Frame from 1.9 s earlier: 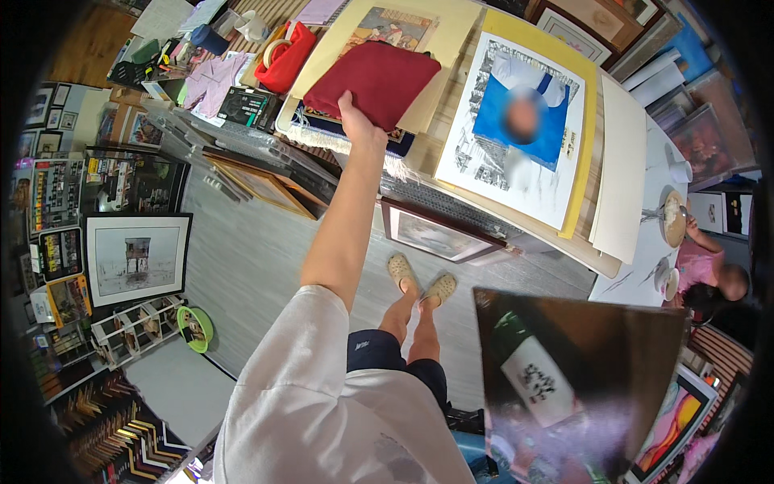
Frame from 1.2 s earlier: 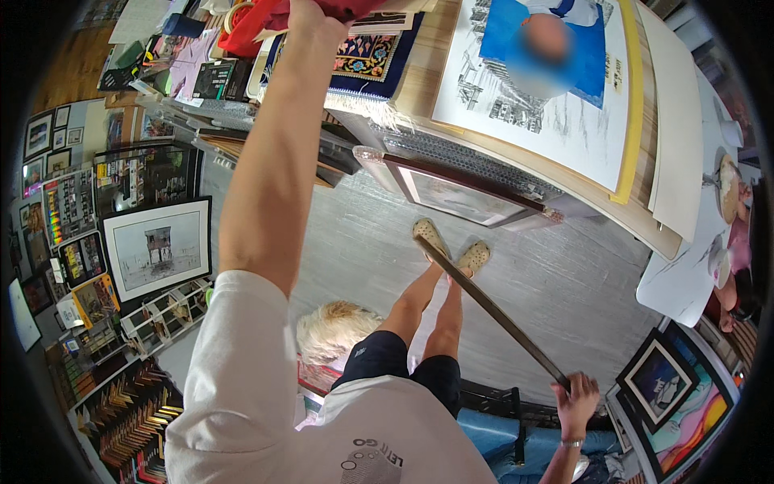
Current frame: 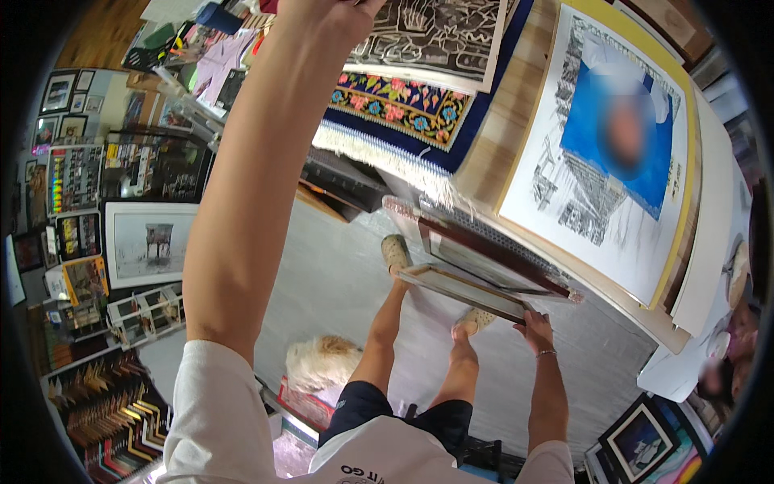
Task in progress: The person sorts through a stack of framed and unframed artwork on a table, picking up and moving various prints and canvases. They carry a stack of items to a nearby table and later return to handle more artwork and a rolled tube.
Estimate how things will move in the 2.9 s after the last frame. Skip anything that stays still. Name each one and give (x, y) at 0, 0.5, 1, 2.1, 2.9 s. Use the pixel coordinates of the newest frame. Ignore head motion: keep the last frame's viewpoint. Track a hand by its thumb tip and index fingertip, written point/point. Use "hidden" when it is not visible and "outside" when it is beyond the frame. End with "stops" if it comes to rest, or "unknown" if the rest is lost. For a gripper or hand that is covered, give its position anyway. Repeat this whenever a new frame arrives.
painting of green bottles: (466, 292) (479, 270) stops
black-and-white abstract print: (429, 34) (429, 34) (420, 29) (629, 162) (632, 174)
right hand: (515, 324)/(525, 316) (455, 268)/(462, 267) (469, 74)/(504, 88) (639, 233)/(671, 226) (427, 53)/(438, 39)

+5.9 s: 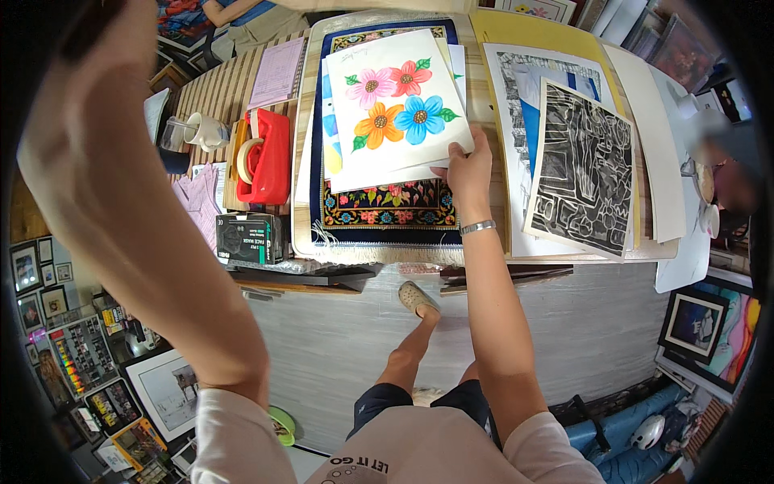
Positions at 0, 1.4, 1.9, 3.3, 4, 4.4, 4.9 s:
folded maroon cloth: hidden (381, 170) (391, 173) (370, 168) (371, 171) (336, 232) (319, 237)
pale yellow folder with a picture: hidden (399, 92) (417, 90) (417, 88) (404, 91) (399, 78) (361, 83)
black-and-white abstract print: (583, 169) (583, 169) (572, 167) (558, 150) stops
painting of four colorful flowers: (397, 103) hidden hidden hidden (450, 120) (429, 90) (413, 86)
right hand: (450, 144)/(461, 128) (564, 252)/(570, 240) (618, 246)/(621, 239) (522, 233)/(515, 219) (429, 148)/(426, 158) (369, 149)/(398, 119) (387, 132)/(418, 114)

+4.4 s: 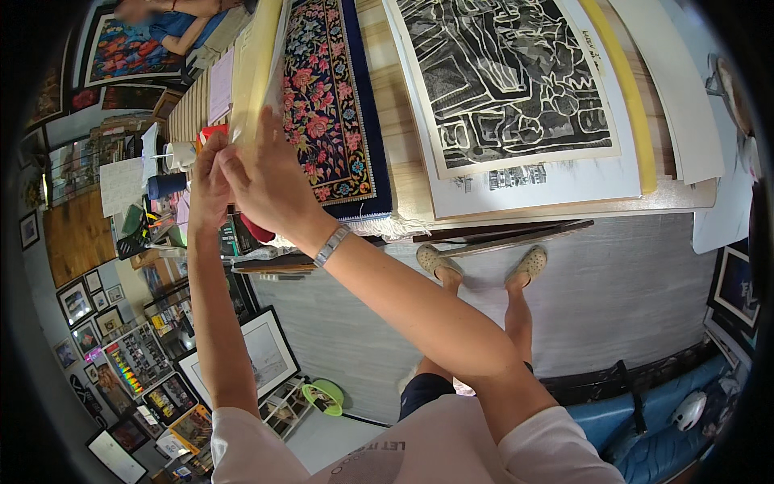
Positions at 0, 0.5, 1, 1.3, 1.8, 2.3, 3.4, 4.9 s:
painting of green bottles: (508, 242) (508, 242) (508, 242) (508, 242) (508, 242) (508, 242) (510, 239) (457, 356)
folded maroon cloth: (254, 225) (253, 230) (261, 223) (242, 165) (248, 215) (246, 208) (278, 165) (278, 165)
pale yellow folder with a picture: (258, 73) (239, 90) (253, 105) (252, 81) (245, 92) (257, 141) (283, 73) (283, 73)
sheet with blue and yellow geometric shapes: hidden hidden (315, 87) (307, 104) (299, 98) (297, 96) hidden hidden
large cream paper sheet: (680, 91) (680, 91) (680, 91) (680, 91) (680, 91) (680, 91) (680, 91) (644, 51)
left hand: (231, 148)/(238, 143) (209, 157)/(215, 151) (244, 150)/(243, 159) (302, 145)/(273, 135) (245, 133)/(234, 102) (238, 121)/(226, 97) (517, 333)/(509, 335) (439, 383)/(430, 382)
right hand: (226, 158)/(262, 112) (234, 137)/(270, 102) (334, 108)/(325, 111) (326, 102)/(314, 111) (364, 110)/(362, 108) (349, 131)/(349, 112) (529, 248)/(526, 235) (682, 94)/(687, 92)

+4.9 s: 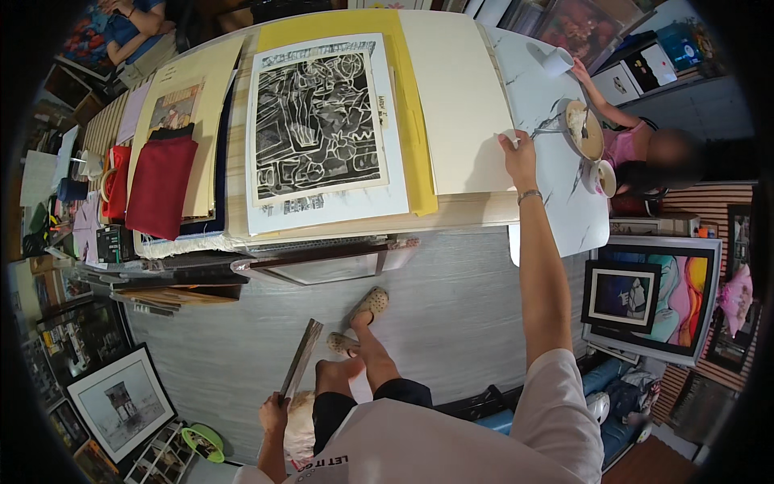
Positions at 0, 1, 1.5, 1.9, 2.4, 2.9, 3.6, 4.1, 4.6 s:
painting of green bottles: (298, 369) (308, 383) (307, 387) (298, 397) (312, 428) (332, 468) (287, 483) outside outside
large cream paper sheet: (457, 103) (474, 109) (459, 101) (457, 104) (457, 104) hidden hidden hidden hidden
thin wooden pencil: hidden (473, 166) (452, 234) (431, 295) (403, 365) (175, 376) hidden hidden hidden
left hand: (290, 399)/(282, 398) (299, 406)/(289, 409) (300, 409)/(292, 410) (310, 412)/(304, 413) (333, 435)/(327, 434) (351, 465)/(352, 465) outside/(302, 482) outside outside
right hand: (501, 134)/(511, 133) (534, 170)/(531, 151) (480, 176)/(492, 168) (506, 197)/(511, 193) (398, 357)/(399, 355) (166, 375)/(191, 362) (190, 387)/(194, 378) (178, 433)/(175, 422) outside

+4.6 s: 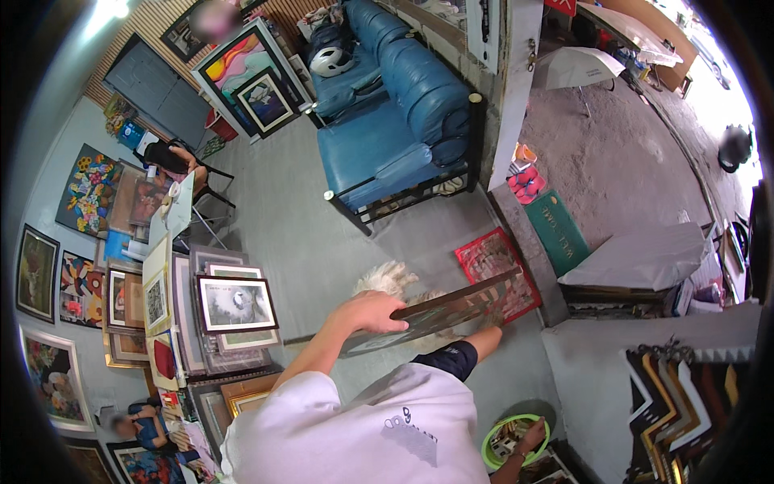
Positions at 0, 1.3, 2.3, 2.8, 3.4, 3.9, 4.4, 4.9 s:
painting of green bottles: (417, 317) (547, 146) (645, 86) (700, 112) hidden hidden hidden hidden
left hand: (406, 325)/(401, 313) (541, 143)/(526, 139) (635, 81)/(630, 79) (687, 102)/(684, 99) (739, 144)/(737, 146) unknown
right hand: (542, 417)/(530, 429) (591, 248)/(585, 260) (654, 183)/(649, 187) (663, 184)/(658, 183) (692, 198)/(687, 198) (708, 229)/(704, 228) (730, 280)/(727, 278) (729, 268)/(727, 265)

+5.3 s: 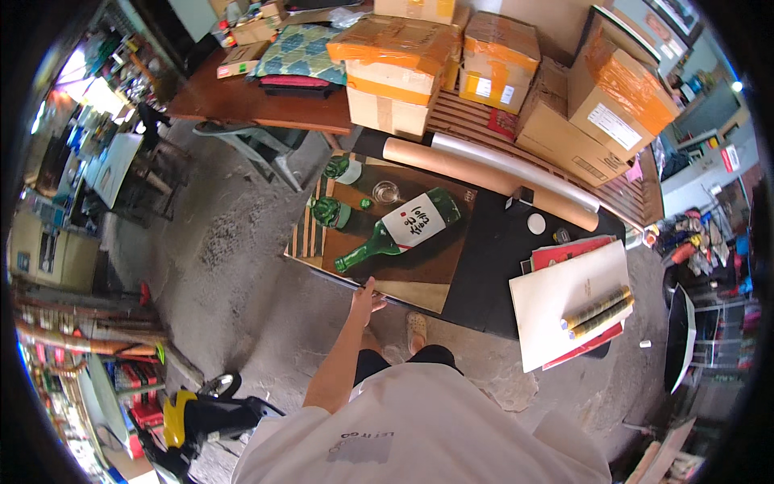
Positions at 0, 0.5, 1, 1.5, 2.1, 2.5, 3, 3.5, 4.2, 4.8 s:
painting of green bottles: (382, 232) (397, 227) stops
left hand: (371, 276)/(378, 284) (362, 300)/(353, 314) (403, 329)/(389, 337) (481, 388)/(466, 391) (563, 420)/(550, 419) (617, 394)/(606, 394) (576, 374)/(568, 378) (587, 369)/(584, 372) (599, 353)/(602, 345) (617, 349)/(605, 348)
right hand: (472, 381)/(475, 384) (411, 435)/(406, 439) (397, 437)/(391, 438) (469, 464)/(475, 461) (507, 470)/(508, 469) (570, 456)/(571, 454) (620, 415)/(620, 414) (642, 350)/(641, 347) (616, 313)/(615, 304) (631, 294)/(633, 281)

